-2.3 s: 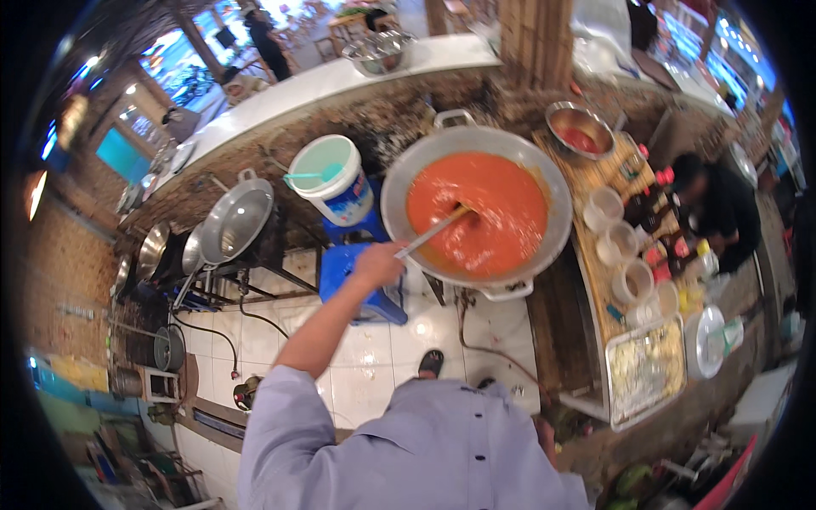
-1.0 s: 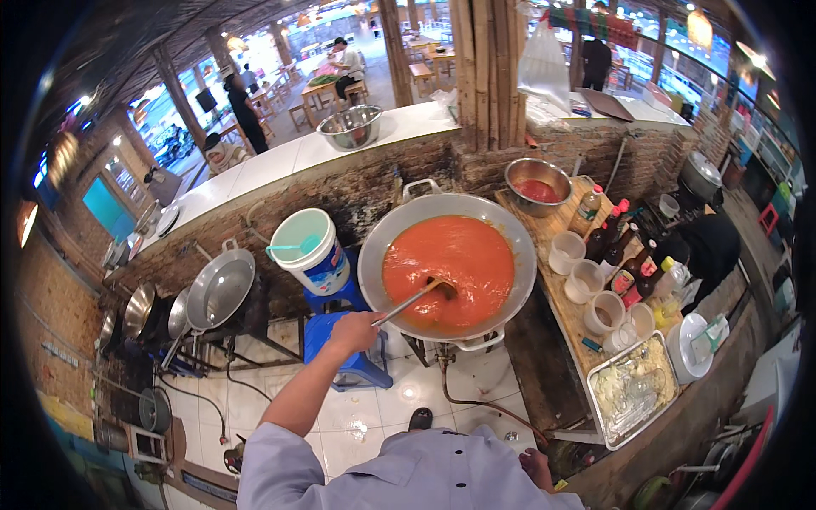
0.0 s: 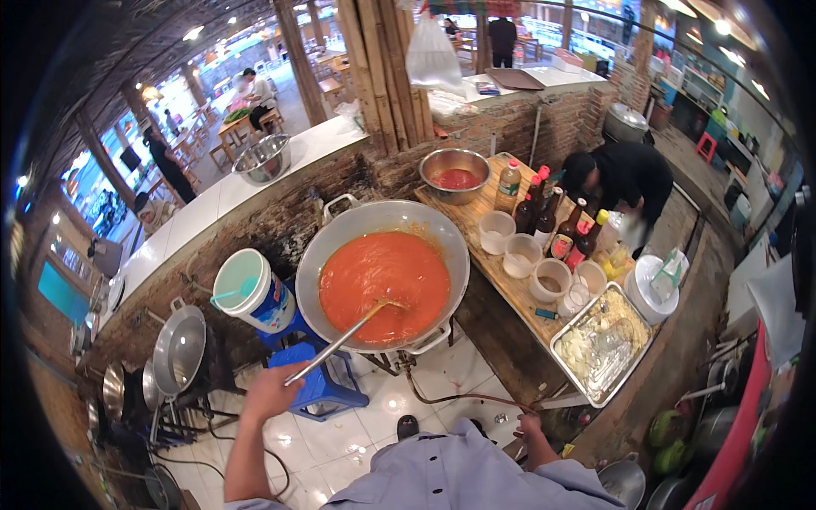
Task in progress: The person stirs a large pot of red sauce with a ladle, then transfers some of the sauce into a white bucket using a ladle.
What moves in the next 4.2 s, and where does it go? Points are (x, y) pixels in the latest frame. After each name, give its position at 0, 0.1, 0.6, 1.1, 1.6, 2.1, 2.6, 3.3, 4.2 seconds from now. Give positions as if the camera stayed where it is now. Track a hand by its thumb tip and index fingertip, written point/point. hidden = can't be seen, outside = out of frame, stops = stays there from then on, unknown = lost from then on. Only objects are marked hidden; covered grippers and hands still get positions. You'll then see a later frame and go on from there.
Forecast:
long-handled metal ladle: (344, 338) (332, 346) (363, 303) (377, 307) (328, 352) (362, 293) (374, 315) (352, 312) (307, 331)
left hand: (302, 383)/(306, 364) (290, 390)/(296, 371) (348, 344)/(346, 331) (360, 350)/(359, 333) (294, 387)/(297, 372) (355, 332)/(351, 320) (343, 359)/(343, 344) (327, 349)/(325, 336) (268, 368)/(273, 348)
right hand: (517, 418)/(521, 416) (517, 419)/(520, 416) (521, 428)/(521, 428) (518, 434)/(520, 435) (528, 432)/(528, 433) (522, 430)/(521, 431) (526, 439)/(523, 440) (521, 433)/(521, 435) (529, 435)/(528, 438)

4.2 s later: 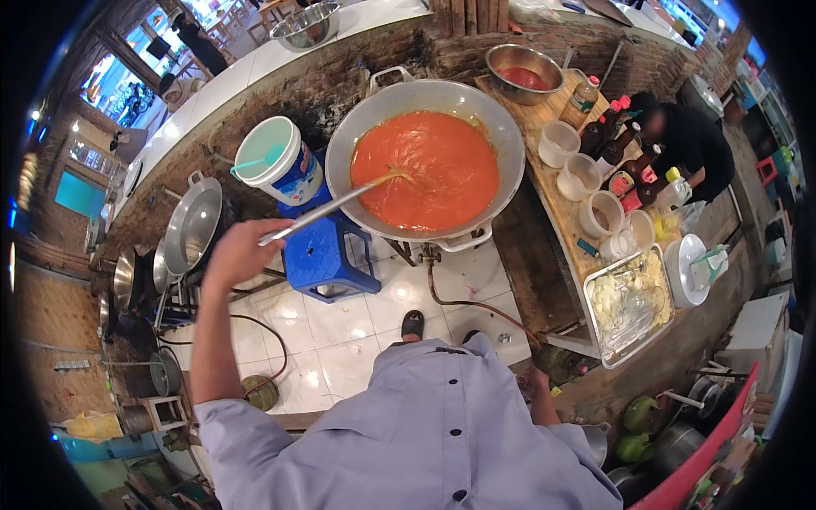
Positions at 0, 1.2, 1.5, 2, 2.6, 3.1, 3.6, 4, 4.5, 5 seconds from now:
long-handled metal ladle: (331, 205) (360, 183) (384, 207) (398, 208) (396, 231) (363, 214) (371, 234) (398, 176) (432, 199) (344, 228)
left hand: (279, 246)/(287, 223) (356, 230)/(349, 234) (354, 272)/(348, 269) (382, 264)/(378, 256) (393, 288)/(389, 281) (370, 252)/(363, 246) (323, 278)/(324, 258) (380, 208)/(378, 196) (408, 240)/(407, 225) (284, 268)/(290, 245)
right hand: (530, 368)/(528, 371) (517, 379)/(516, 380) (519, 369)/(517, 371) (527, 367)/(525, 370) (525, 372)/(522, 372) (528, 361)/(527, 364) (523, 376)/(519, 378) (531, 358)/(531, 360) (525, 375)/(521, 376) (526, 343)/(524, 344)

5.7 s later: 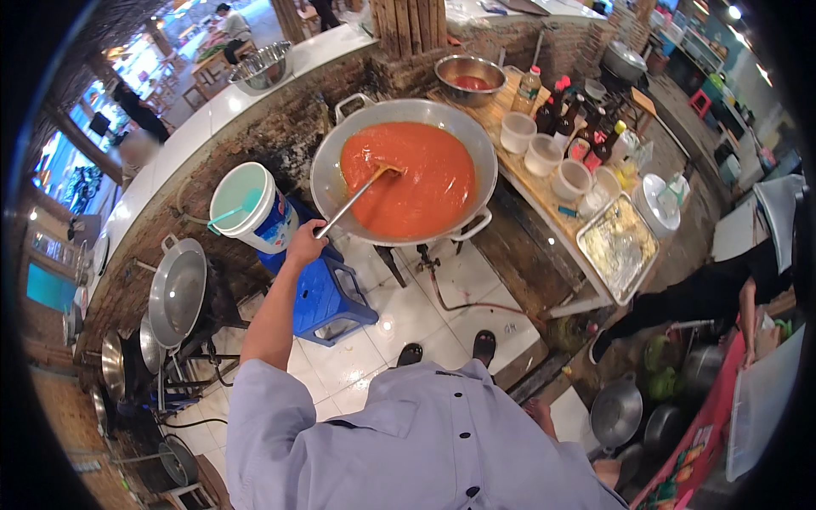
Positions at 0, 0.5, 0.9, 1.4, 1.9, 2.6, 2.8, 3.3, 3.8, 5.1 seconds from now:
long-handled metal ladle: (353, 200) (355, 238) (366, 211) (404, 233) stops
teal plastic water dipper: (241, 207) (241, 207) (241, 207) (241, 207) (241, 207) (241, 207) (241, 207) (241, 207) (241, 207) (224, 249)
left hand: (322, 243)/(321, 225) (368, 273)/(364, 270) (344, 266)/(341, 259) (352, 385)/(351, 373) (359, 416)/(358, 406) (265, 296)/(262, 294) (253, 282)/(248, 279) (247, 207)/(252, 209) (278, 214)/(280, 215) (230, 287)/(235, 281)
right hand: (533, 398)/(529, 400) (510, 433)/(506, 433) (500, 441)/(496, 442) (495, 449)/(492, 448) (525, 369)/(525, 372) (515, 301)/(514, 306) (519, 309)/(518, 314) (491, 370)/(492, 372) (298, 229)/(292, 235) (471, 348)/(473, 347)

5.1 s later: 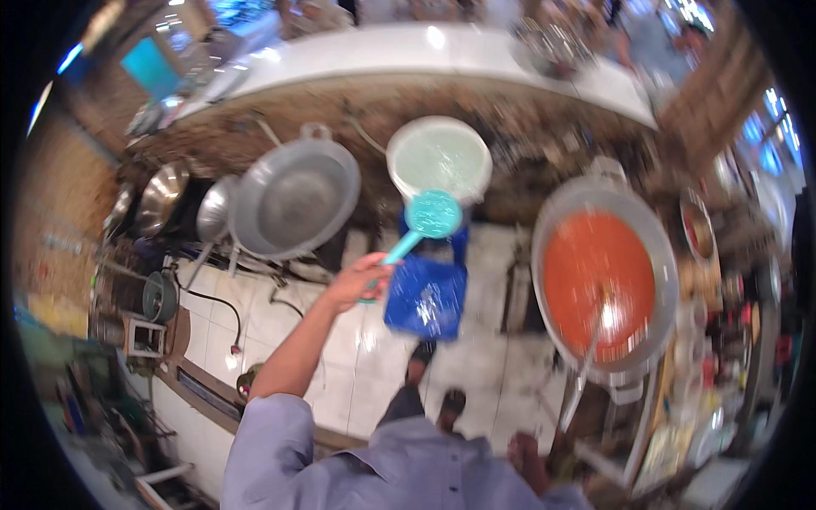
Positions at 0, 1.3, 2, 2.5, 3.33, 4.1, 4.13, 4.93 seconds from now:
long-handled metal ladle: (587, 360) (587, 360) (587, 360) (587, 360) (587, 360) (598, 323) (600, 318) (590, 320)
teal plastic water dipper: (420, 229) (404, 157) (427, 313) (430, 367) (421, 171) (439, 176) stops
left hand: (391, 273)/(399, 267) (404, 193)/(399, 184) (397, 344)/(403, 337) (407, 392)/(409, 380) (421, 189)/(418, 186) (564, 356)/(572, 335) (566, 347)/(574, 327) (524, 492)/(532, 489)
right hand: (514, 439)/(515, 439) (519, 495)/(517, 494) (521, 469)/(518, 469) (527, 484)/(526, 483) (545, 478)/(543, 477) (615, 427)/(629, 419) (611, 431)/(624, 423) outside

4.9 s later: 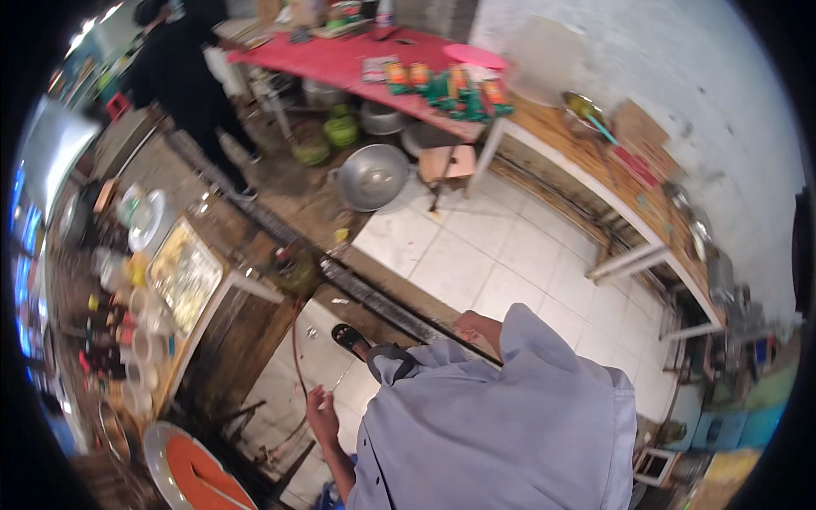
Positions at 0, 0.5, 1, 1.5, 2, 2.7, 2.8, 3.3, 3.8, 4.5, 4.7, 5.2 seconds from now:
large translucent plastic bucket: (544, 61) (544, 61) (544, 61) (547, 55) (546, 41) (425, 72) (363, 194) (364, 489) outside outside stops
left hand: (327, 395)/(320, 388) (396, 373)/(394, 374) (441, 274)/(435, 280) (454, 277)/(447, 284) (512, 376)/(506, 385) (497, 436)/(495, 436) (500, 447)/(499, 446) outside/(424, 508) outside outside outside (470, 508)/(478, 498)
right hand: (453, 327)/(460, 332) (501, 256)/(503, 258) (535, 110)/(530, 110) (558, 97)/(550, 88) (562, 82)/(549, 85) (494, 39)/(490, 41) (397, 134)/(405, 125) (399, 479)/(391, 475) outside (343, 429)/(345, 425) (332, 437)/(331, 434) (344, 393)/(347, 390)

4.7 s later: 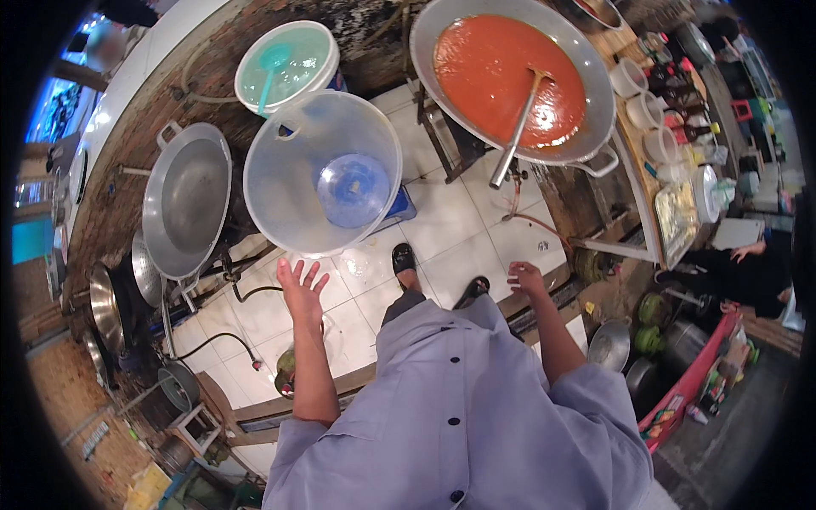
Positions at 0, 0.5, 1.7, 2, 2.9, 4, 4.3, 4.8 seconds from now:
large translucent plastic bucket: (325, 173) (325, 173) (359, 154) (359, 160) (377, 155) stops
left hand: (283, 263)/(285, 261) (347, 349)/(346, 352) (335, 216)/(318, 206) (313, 223)/(323, 216) (385, 236)/(375, 241) (559, 311)/(546, 301) (579, 324)/(568, 315) (590, 364)/(584, 358)
right hand: (511, 269)/(511, 266) (530, 293)/(527, 293) (540, 332)/(537, 333) (535, 347)/(531, 348) (533, 362)/(538, 364) (481, 414)/(481, 413) (466, 430)/(463, 427) (436, 421)/(432, 417)

